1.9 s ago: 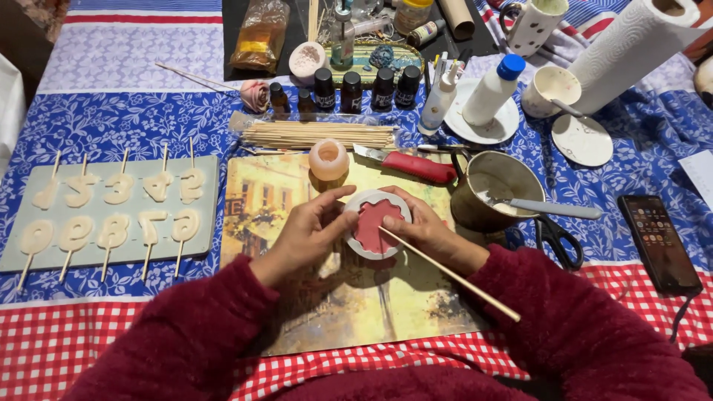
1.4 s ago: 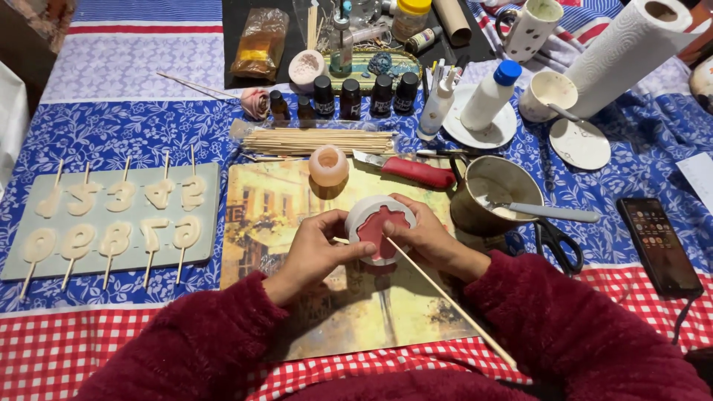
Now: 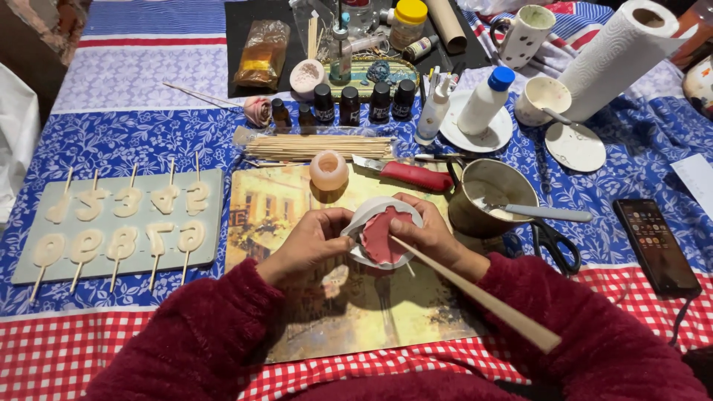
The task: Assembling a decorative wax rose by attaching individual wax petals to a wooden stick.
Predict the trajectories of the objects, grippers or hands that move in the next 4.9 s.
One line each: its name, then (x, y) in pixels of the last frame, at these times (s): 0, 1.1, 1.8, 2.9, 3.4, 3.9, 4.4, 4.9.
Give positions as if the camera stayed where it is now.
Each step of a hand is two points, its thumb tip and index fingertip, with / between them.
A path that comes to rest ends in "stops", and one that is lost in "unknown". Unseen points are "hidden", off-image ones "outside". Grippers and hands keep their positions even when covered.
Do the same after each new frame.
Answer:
white silicone mold: (383, 232) (382, 236) (383, 237) (385, 227) (385, 227) (383, 228) (373, 246) (379, 281)
pink wax rose on a wooden stick: (385, 236) (386, 241) (389, 243) (383, 230) (382, 230) (380, 230) (371, 249) (379, 282)
left hand: (356, 241)/(366, 225) (374, 254)/(369, 218) (357, 254)/(371, 224) (353, 226)/(350, 214) (347, 221)/(350, 222) (350, 221)/(346, 218) (335, 155)/(333, 157) (576, 79)/(580, 74)
right hand: (393, 223)/(381, 212) (384, 225)/(379, 216) (397, 224)/(381, 217) (390, 214)/(385, 205) (388, 214)/(385, 206) (387, 213)/(385, 209) (377, 227)/(374, 223) (371, 263)/(359, 253)

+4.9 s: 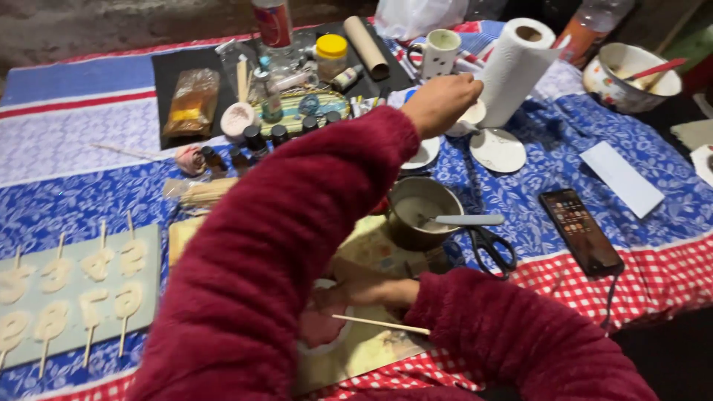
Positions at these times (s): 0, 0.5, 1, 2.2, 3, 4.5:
white silicone mold: (323, 317) (321, 298) (320, 278) (308, 284) (311, 291) (291, 278)
pink wax rose on a wooden stick: (323, 319) (323, 301) (324, 282) (309, 289) (312, 293) (288, 279)
left hand: (468, 99)/(470, 95) (466, 105)/(465, 106) (323, 154)/(319, 153) (309, 292)/(304, 263) (311, 312)/(310, 270) (291, 293)/(300, 257)
right hand: (311, 301)/(301, 293) (323, 296)/(311, 284) (316, 272)/(306, 260) (314, 263)/(311, 251) (318, 256)/(319, 269) (320, 259)/(317, 271)

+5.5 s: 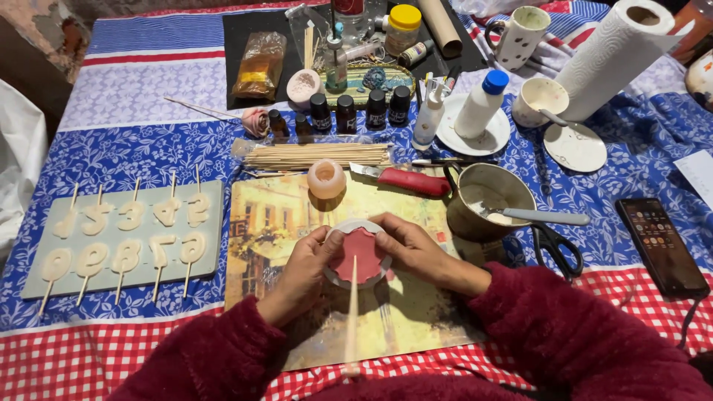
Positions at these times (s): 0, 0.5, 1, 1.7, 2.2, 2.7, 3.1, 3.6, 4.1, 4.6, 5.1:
white silicone mold: (356, 254) (351, 241) (352, 241) (357, 247) (360, 252) (361, 250) (360, 243) (364, 239) (355, 245) stops
pink wax rose on a wooden stick: (356, 255) (353, 242) (361, 244) (360, 251) (363, 256) (364, 251) (372, 245) (381, 240) (377, 253) stops
left hand: (335, 234)/(346, 238) (323, 226)/(337, 230) (352, 226)/(349, 223) (340, 225)/(352, 235) (338, 223)/(362, 234) (340, 223)/(357, 213) (343, 223)/(361, 211) (364, 251)/(361, 211) (359, 270)/(369, 216) (359, 266)/(375, 231) (364, 267)/(376, 234)
right hand: (377, 235)/(362, 234) (348, 291)/(360, 220) (351, 282)/(362, 220) (364, 256)/(368, 248) (363, 262)/(372, 255) (367, 257)/(373, 250) (368, 268)/(363, 217) (373, 259)/(363, 213) (371, 278)/(362, 228) (373, 274)/(368, 225) (370, 285)/(363, 223)

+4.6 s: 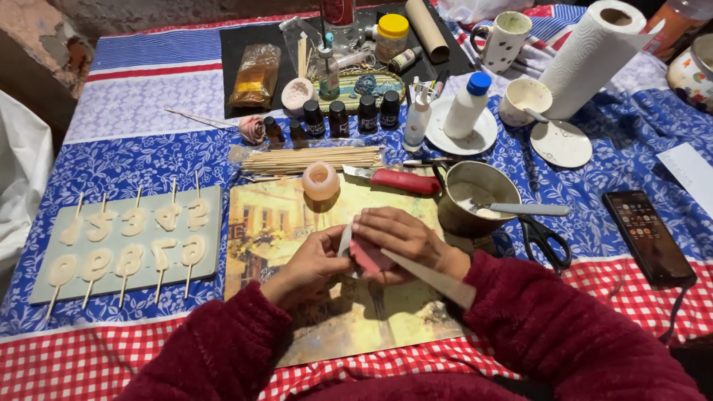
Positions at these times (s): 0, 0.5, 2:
pink wax rose on a wooden stick: (371, 252) (372, 249) (376, 266)
right hand: (365, 272)/(358, 224) (362, 283)/(353, 221) (366, 289)/(360, 241)

